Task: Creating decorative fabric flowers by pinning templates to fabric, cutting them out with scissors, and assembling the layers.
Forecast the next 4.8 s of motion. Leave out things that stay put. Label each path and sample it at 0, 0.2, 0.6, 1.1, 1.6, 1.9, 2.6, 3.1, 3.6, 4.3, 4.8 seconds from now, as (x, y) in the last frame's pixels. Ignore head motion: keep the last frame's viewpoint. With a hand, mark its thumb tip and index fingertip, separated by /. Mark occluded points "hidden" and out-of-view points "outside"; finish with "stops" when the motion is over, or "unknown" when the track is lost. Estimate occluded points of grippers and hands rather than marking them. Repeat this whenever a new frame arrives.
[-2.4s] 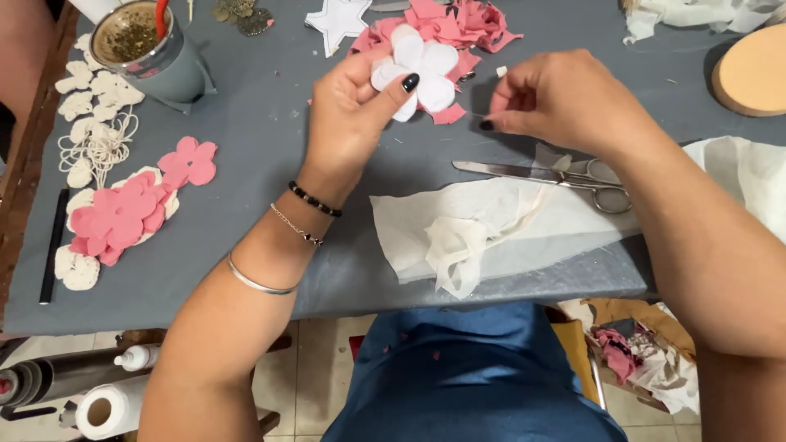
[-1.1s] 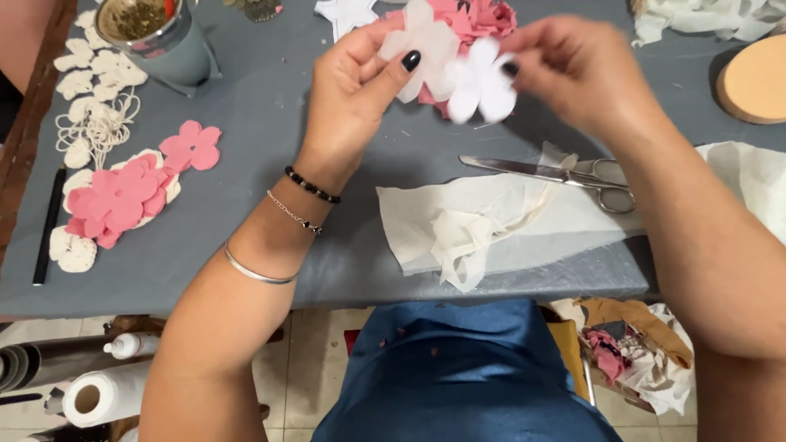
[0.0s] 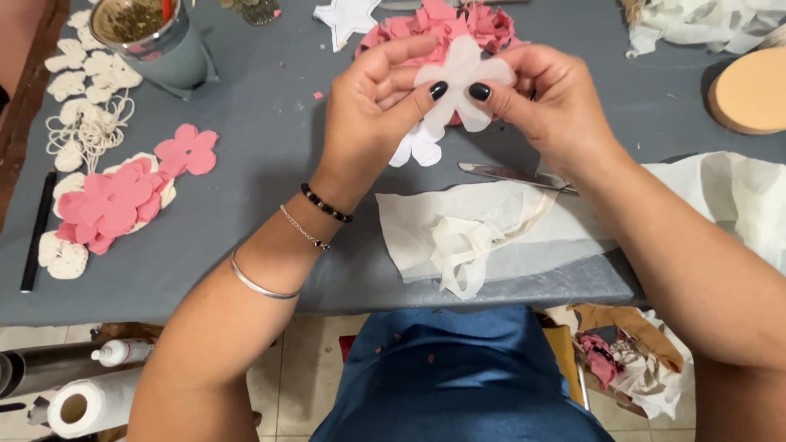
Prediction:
sheer white fabric flower: (462, 83) (455, 83) (451, 83) (446, 86) (443, 87) (446, 85) (452, 104) (449, 108) (449, 105) (448, 96) (444, 98)
left hand: (440, 89)/(430, 45) (430, 86)/(423, 48) (437, 98)/(439, 51) (431, 96)/(434, 50) (430, 94)/(428, 46) (440, 92)/(433, 44) (422, 104)/(444, 42) (434, 93)/(443, 63) (424, 99)/(439, 29) (448, 91)/(459, 82) (452, 95)/(458, 90)
right hand: (477, 91)/(482, 80) (480, 78)/(487, 71) (453, 92)/(466, 88) (476, 67)/(450, 81) (489, 66)/(476, 60) (464, 97)/(466, 74) (484, 71)/(464, 68) (464, 102)/(465, 86) (464, 97)/(469, 89) (468, 92)/(470, 80) (461, 97)/(464, 90)

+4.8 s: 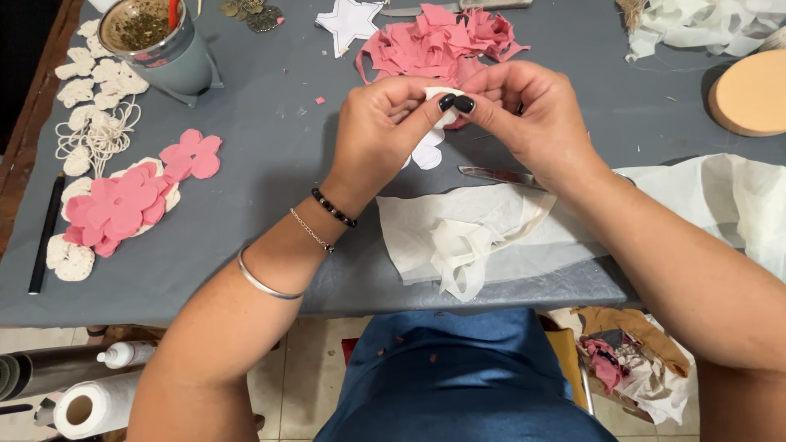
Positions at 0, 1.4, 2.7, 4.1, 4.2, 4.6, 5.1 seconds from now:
sheer white fabric flower: (442, 104) (437, 99) (399, 62) (401, 73) (400, 73) (393, 73) (392, 72)
silver metal scissors: (523, 179) (523, 179) (565, 154) (431, 88) (434, 85) (435, 92) (439, 92)
left hand: (450, 102)/(456, 97) (445, 98)/(446, 111) (400, 67)/(405, 83) (411, 72)/(417, 74) (412, 71)/(418, 78) (404, 68)/(417, 79) (402, 70)/(410, 81)
right hand: (459, 103)/(463, 96) (606, 219)/(585, 182) (642, 170)/(624, 124) (434, 167)/(477, 126) (434, 166)/(475, 128) (438, 164)/(477, 128) (438, 161)/(461, 122)

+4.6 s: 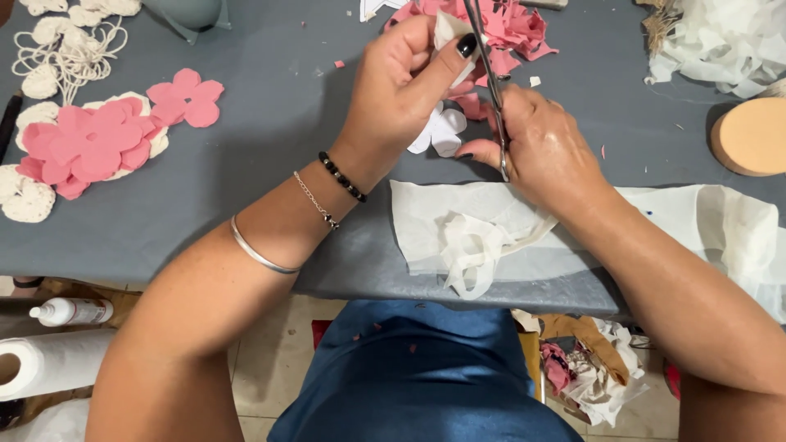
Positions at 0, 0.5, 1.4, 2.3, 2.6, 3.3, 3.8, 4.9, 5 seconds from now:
sheer white fabric flower: (453, 44) (453, 42) (462, 70) (485, 106) (498, 82) (480, 91) (451, 62) (129, 138) (129, 138)
silver metal scissors: (490, 74) (489, 75) (552, 69) (595, 122) stops
left hand: (468, 41)/(476, 56) (467, 42)/(468, 56) (487, 68)/(488, 72) (503, 85)/(510, 100) (487, 78)/(500, 76) (487, 81)/(479, 81) (411, 69)/(420, 60) (482, 200)/(535, 200) (510, 188)/(566, 162)
right hand: (464, 152)/(506, 122) (463, 149)/(490, 113) (587, 122)/(592, 65) (509, 90)/(512, 82) (534, 72)/(521, 78) (506, 107)/(510, 64) (525, 86)/(537, 61) (565, 128)/(572, 133) (554, 119)/(548, 112)

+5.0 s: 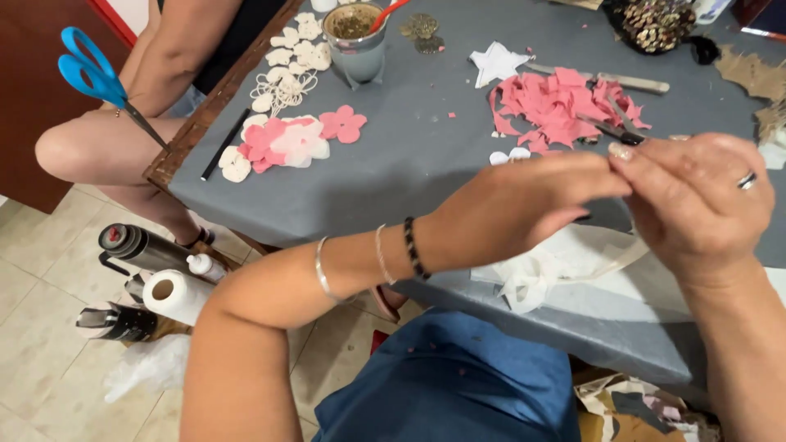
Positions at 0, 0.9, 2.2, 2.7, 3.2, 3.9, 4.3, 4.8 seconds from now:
tangled white fabric offcut: (531, 274) (531, 274) (540, 287) (740, 268) outside outside stops
long sheer white fabric strip: (629, 280) (629, 280) (629, 280) (629, 280) (629, 280) (620, 255) (623, 270) (629, 265)
left hand: (575, 212)/(622, 191) (583, 179)/(606, 161) (483, 288)/(496, 260) (483, 282)/(498, 259) (490, 276)/(498, 256) (483, 237)/(515, 233) (514, 226)/(545, 217) (505, 245)/(522, 250)
right hand: (621, 163)/(615, 156) (615, 153)/(606, 146) (564, 295)/(547, 280) unknown

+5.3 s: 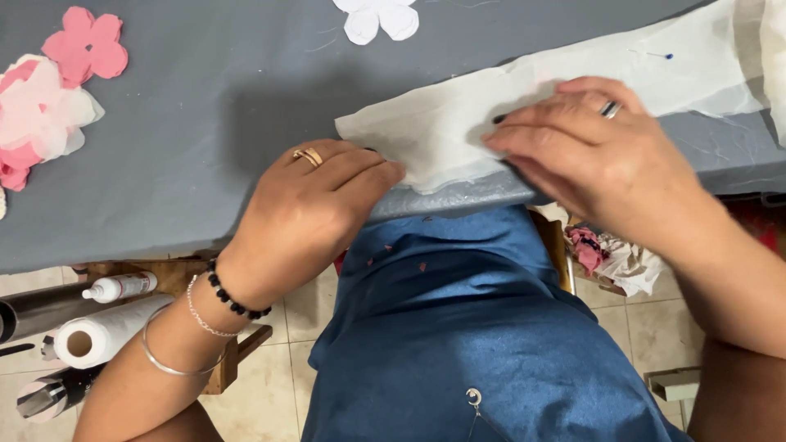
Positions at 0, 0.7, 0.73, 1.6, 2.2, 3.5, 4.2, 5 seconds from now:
long sheer white fabric strip: (553, 81) (507, 106) (506, 106) (496, 110) (535, 105) (651, 82) stops
left hand: (368, 174)/(394, 169) (384, 212)/(379, 202) (379, 207)/(374, 205) (339, 209)/(346, 221) (419, 170)/(437, 134) (412, 170)/(422, 117) (441, 194)/(397, 108) (472, 160)/(475, 91)
right hand: (500, 160)/(484, 141) (404, 169)/(394, 162) (404, 168)/(394, 163) (402, 186)/(383, 191) (409, 218)/(414, 207) (491, 177)/(511, 64) (526, 165)/(563, 52) (523, 170)/(559, 53)

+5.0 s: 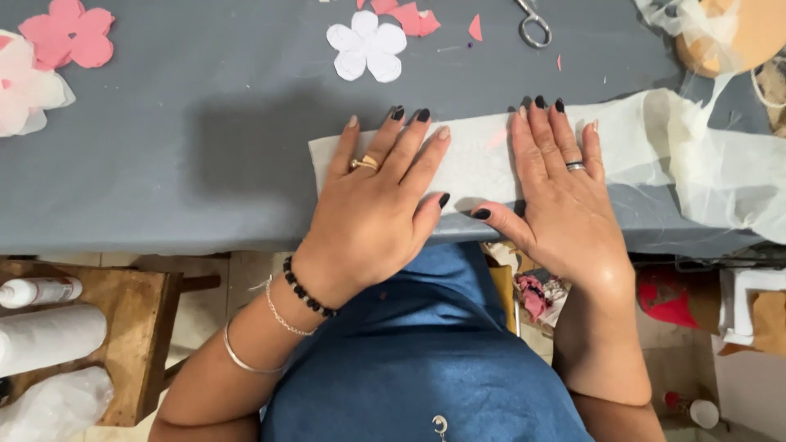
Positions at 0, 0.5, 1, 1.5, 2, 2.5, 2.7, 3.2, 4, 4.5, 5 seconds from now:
white paper flower template: (366, 48) (366, 48) (366, 48) (368, 53) (430, 76) (398, 147) (384, 176) (379, 183) (375, 169) stops
silver metal scissors: (531, 21) (531, 21) outside (523, 32) stops
dark-headed sewing pin: (456, 48) (456, 48) (456, 48) (456, 48) (456, 48) (456, 48) (456, 48) (456, 48) (456, 48) (459, 47) (387, 175)
left hand: (437, 195)/(445, 136) (440, 202)/(442, 140) (439, 210)/(441, 146) (442, 208)/(443, 142) (449, 204)/(435, 135) (371, 198)/(373, 136) (359, 214)/(364, 140) (347, 228)/(357, 127) (408, 282)/(395, 193) (402, 283)/(389, 195) (384, 291)/(384, 196)
right hand: (480, 209)/(516, 116) (508, 180)/(519, 108) outside (394, 61)/(411, 40) (434, 116)/(425, 122) (415, 165)/(410, 171) (404, 188)/(411, 201) (392, 194)/(437, 191) (423, 167)/(419, 157) (491, 46)/(487, 46) (403, 175)/(386, 165)

